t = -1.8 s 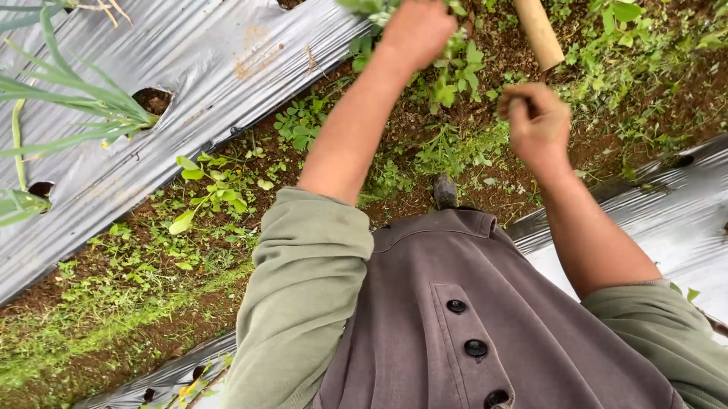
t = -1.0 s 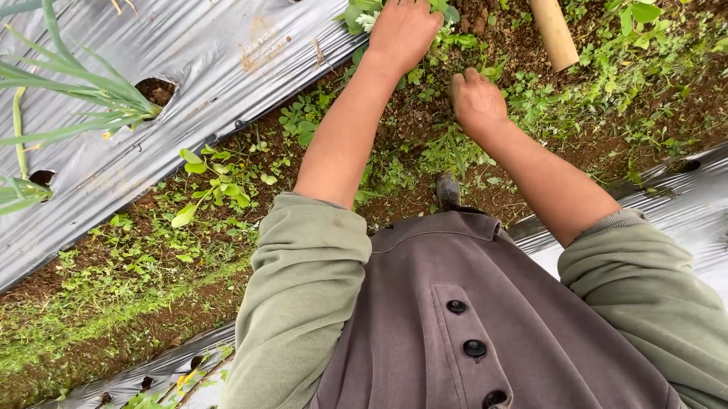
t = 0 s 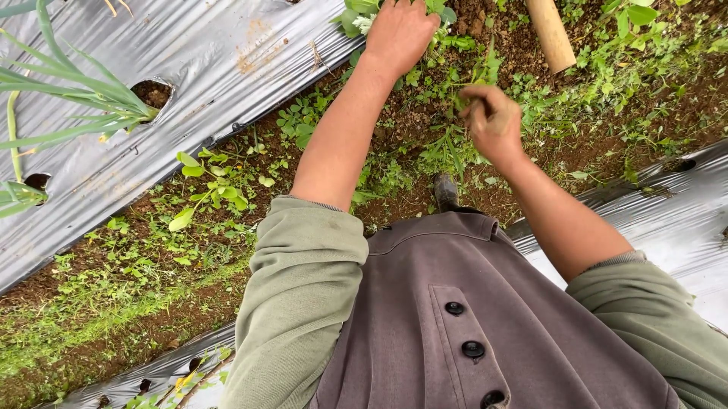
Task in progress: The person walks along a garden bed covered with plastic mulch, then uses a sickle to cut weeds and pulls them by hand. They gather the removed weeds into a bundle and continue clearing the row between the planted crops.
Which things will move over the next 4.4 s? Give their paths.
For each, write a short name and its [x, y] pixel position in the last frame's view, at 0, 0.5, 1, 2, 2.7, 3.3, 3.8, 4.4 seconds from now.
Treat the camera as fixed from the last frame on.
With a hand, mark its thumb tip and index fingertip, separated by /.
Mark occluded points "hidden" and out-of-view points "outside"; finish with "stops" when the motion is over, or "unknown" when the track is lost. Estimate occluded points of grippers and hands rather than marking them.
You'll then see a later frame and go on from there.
bundle of weeds with white flowers: [370, 22] [367, 21] [363, 30] [345, 138] [317, 365] outside outside outside
left hand: [419, 30]/[426, 27] [420, 32]/[429, 23] [421, 44]/[424, 33] [358, 157]/[328, 127] [327, 358]/[306, 365] outside outside outside
right hand: [478, 101]/[459, 97] [485, 98]/[472, 67] [479, 48]/[462, 34] [362, 138]/[358, 136] [330, 346]/[336, 358] outside outside outside

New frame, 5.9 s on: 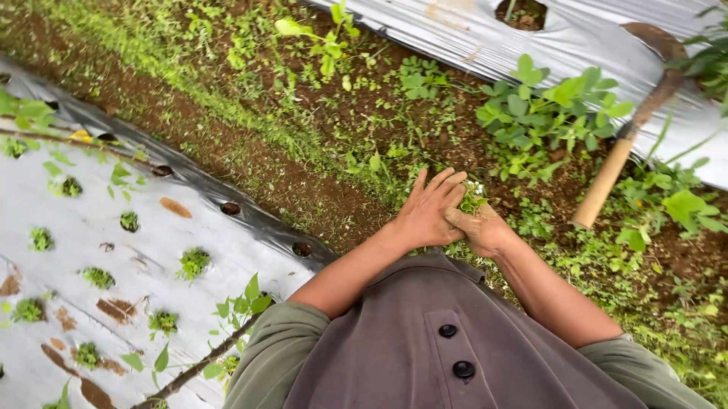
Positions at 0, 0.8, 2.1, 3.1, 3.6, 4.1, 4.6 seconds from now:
bundle of weeds with white flowers: [471, 200] [572, 221] [571, 151] [572, 159] stops
sickle with wooden handle: [635, 123] [635, 123] [635, 123] [635, 123] [635, 123] [634, 137] [618, 157]
left hand: [460, 231]/[465, 192] [551, 252]/[567, 206] [448, 184]/[466, 178] [443, 174]/[452, 163] [471, 165]/[488, 157] [595, 196]/[607, 192] [621, 199]/[631, 191]
right hand: [458, 210]/[460, 210] [546, 217]/[540, 232] [556, 172]/[586, 164] [578, 168]/[591, 162] [625, 174]/[639, 164] [591, 197]/[602, 205] [588, 226]/[597, 229]

